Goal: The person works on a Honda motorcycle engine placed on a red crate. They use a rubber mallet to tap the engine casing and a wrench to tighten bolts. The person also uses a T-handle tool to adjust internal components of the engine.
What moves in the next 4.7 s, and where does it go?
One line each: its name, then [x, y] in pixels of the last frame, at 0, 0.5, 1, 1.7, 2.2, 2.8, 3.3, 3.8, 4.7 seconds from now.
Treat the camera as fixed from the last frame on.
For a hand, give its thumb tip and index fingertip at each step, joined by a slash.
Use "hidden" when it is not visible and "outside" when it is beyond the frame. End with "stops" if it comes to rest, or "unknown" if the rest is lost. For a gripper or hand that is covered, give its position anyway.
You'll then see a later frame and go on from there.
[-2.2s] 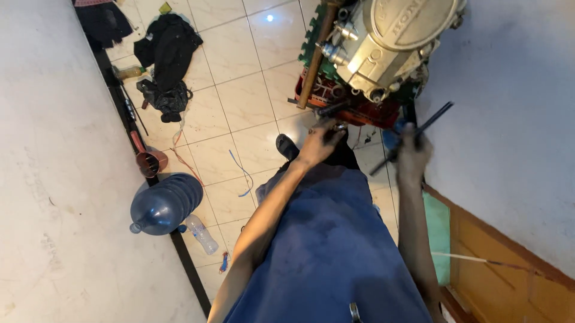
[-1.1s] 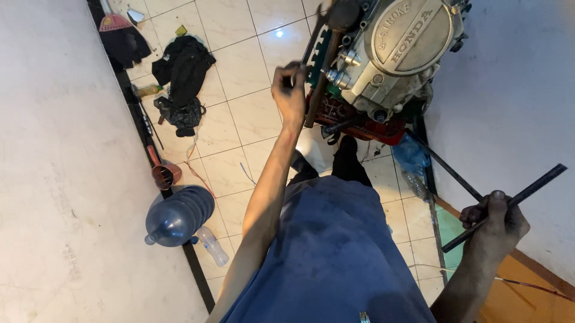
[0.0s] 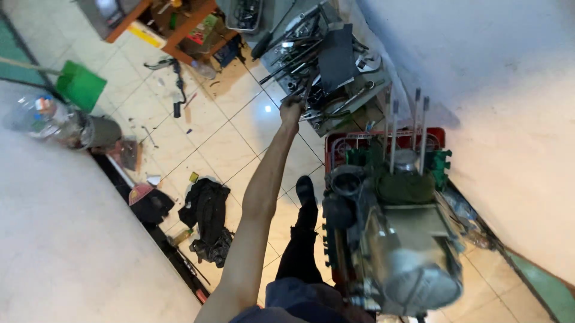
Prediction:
black T-handle socket wrench: hidden hidden [462, 300] outside outside [443, 306] [439, 319] [422, 287] outside
bent steel wrench: [373, 310] [373, 310] [373, 310] [373, 310] [373, 310] [373, 310] [374, 284] [366, 254] [361, 265]
left hand: [301, 100]/[300, 98] [305, 93]/[303, 89] [269, 197]/[271, 195] outside outside outside outside/[365, 321] [367, 315]/[356, 300] outside

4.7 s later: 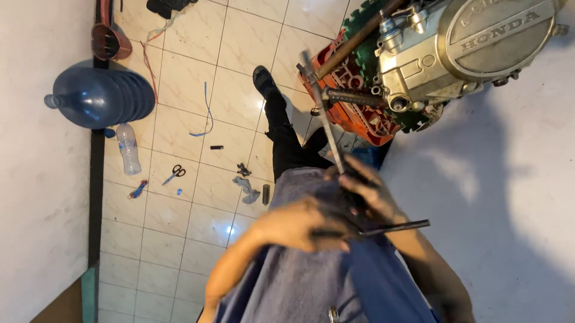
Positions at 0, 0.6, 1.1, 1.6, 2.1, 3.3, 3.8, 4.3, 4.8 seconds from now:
black T-handle socket wrench: [338, 161] [378, 129] [374, 127] [378, 129] [385, 135] [382, 141] [374, 150] [374, 146] [383, 143]
left hand: [341, 237]/[348, 226] [376, 90]/[370, 68] [370, 99]/[370, 75] [362, 99]/[362, 81] [367, 98]/[363, 80] [382, 70]/[373, 49] [402, 59]/[377, 53] [400, 59]/[364, 52] [373, 28]/[368, 15]
right hand: [353, 187]/[339, 155] [377, 146]/[378, 131] [369, 140]/[366, 136] [369, 147]/[365, 155] [378, 142]/[379, 157] [376, 144]/[378, 160] [372, 155]/[376, 160] [373, 150]/[378, 163] [389, 159]/[394, 172]

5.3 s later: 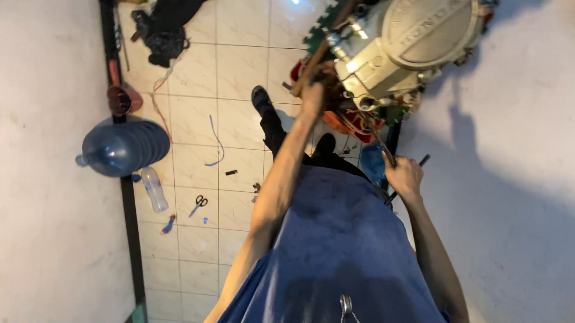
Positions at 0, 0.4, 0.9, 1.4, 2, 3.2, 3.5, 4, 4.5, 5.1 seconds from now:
black T-handle socket wrench: [382, 145] [369, 145] [368, 132] [366, 131] [369, 134] [364, 119] [363, 123] [367, 131] [372, 148] [357, 144]
left hand: [333, 74]/[334, 66] [340, 87]/[336, 65] [335, 77]/[327, 57] [338, 72]/[336, 65] [335, 72]/[335, 64] [336, 72]/[333, 58] [341, 72]/[333, 55] [347, 102]/[340, 75] [340, 104]/[335, 71] [341, 108]/[333, 76]
right hand: [383, 156]/[391, 169] [365, 161]/[375, 180] [362, 143]/[373, 158] [366, 148]/[374, 158] [375, 156]/[381, 151] [368, 146]/[372, 149] [364, 145]/[366, 147] [362, 145]/[367, 156] [393, 159]/[399, 157] [356, 169]/[366, 167]

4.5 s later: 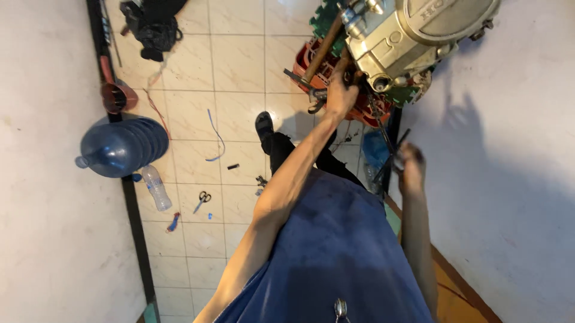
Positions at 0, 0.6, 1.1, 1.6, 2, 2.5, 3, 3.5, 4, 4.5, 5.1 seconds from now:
black T-handle socket wrench: [385, 133] [368, 129] [381, 133] [377, 126] [372, 122] [366, 117] [368, 116] [374, 106] [376, 114] [374, 134] [454, 94]
left hand: [351, 89]/[344, 55] [352, 93]/[342, 60] [352, 92]/[344, 65] [343, 94]/[330, 69] [348, 93]/[338, 65] [349, 86]/[341, 67] [348, 80]/[340, 52] [354, 59]/[341, 34] [357, 59]/[340, 22] [368, 34]/[336, 24] [346, 22]/[331, 19]
right hand: [407, 142]/[412, 140] [369, 154]/[378, 153] [416, 161]/[422, 158] [406, 143]/[403, 141] [372, 135]/[380, 135] [372, 133]/[383, 130] [369, 122]/[374, 118] [370, 118]/[374, 128] [373, 122]/[381, 132] [371, 130]/[371, 134] [452, 119]/[440, 121]

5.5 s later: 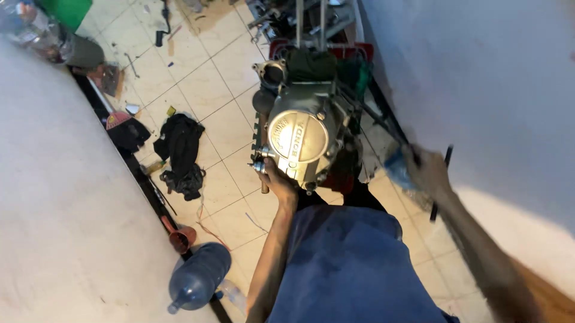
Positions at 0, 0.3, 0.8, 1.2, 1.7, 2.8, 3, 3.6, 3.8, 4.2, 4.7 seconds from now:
black T-handle socket wrench: [394, 133] [377, 143] [425, 128] [404, 164] [353, 176] [388, 162] [393, 157] [387, 151] [387, 153] [377, 177] [370, 169]
left hand: [265, 158]/[261, 153] [262, 161]/[261, 156] [263, 163]/[251, 159] [388, 190]/[379, 163] [369, 216]/[367, 205] [422, 264]/[438, 222] [423, 256]/[447, 222] [433, 247]/[445, 212] [429, 259]/[446, 221] [411, 224]/[447, 180] [441, 213]/[471, 145]
right hand: [402, 144]/[403, 144] [386, 151]/[393, 162] [409, 149]/[417, 162] [395, 142]/[398, 139] [345, 140]/[351, 138] [363, 118]/[370, 118] [365, 116]/[374, 119] [362, 121]/[368, 122] [363, 117]/[368, 116] [363, 128]/[370, 122] [373, 135]/[376, 125]

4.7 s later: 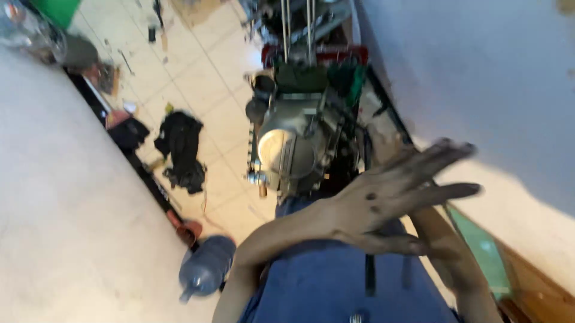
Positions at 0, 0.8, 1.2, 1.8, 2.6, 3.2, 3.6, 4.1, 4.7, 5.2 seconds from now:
black T-handle socket wrench: [368, 166] [333, 176] [377, 179] [376, 179] [364, 165] [373, 186] [359, 181] [363, 180] [421, 171] [377, 155]
left hand: [421, 249]/[453, 182] [308, 219]/[328, 187] [361, 262]/[372, 247] [223, 179]/[207, 114] [279, 71]/[265, 26] [300, 106]/[291, 73] [323, 111]/[316, 87] [350, 193]/[375, 159] [334, 128]/[331, 98] [282, 119]/[280, 92]
right hand: [371, 131]/[375, 121] [364, 134]/[359, 109] [355, 129]/[360, 102] [356, 116]/[365, 115] [358, 129]/[366, 111] [358, 117]/[365, 114] [350, 119]/[356, 120] [351, 123]/[362, 120] [371, 129]/[370, 128] [383, 159]/[388, 166]

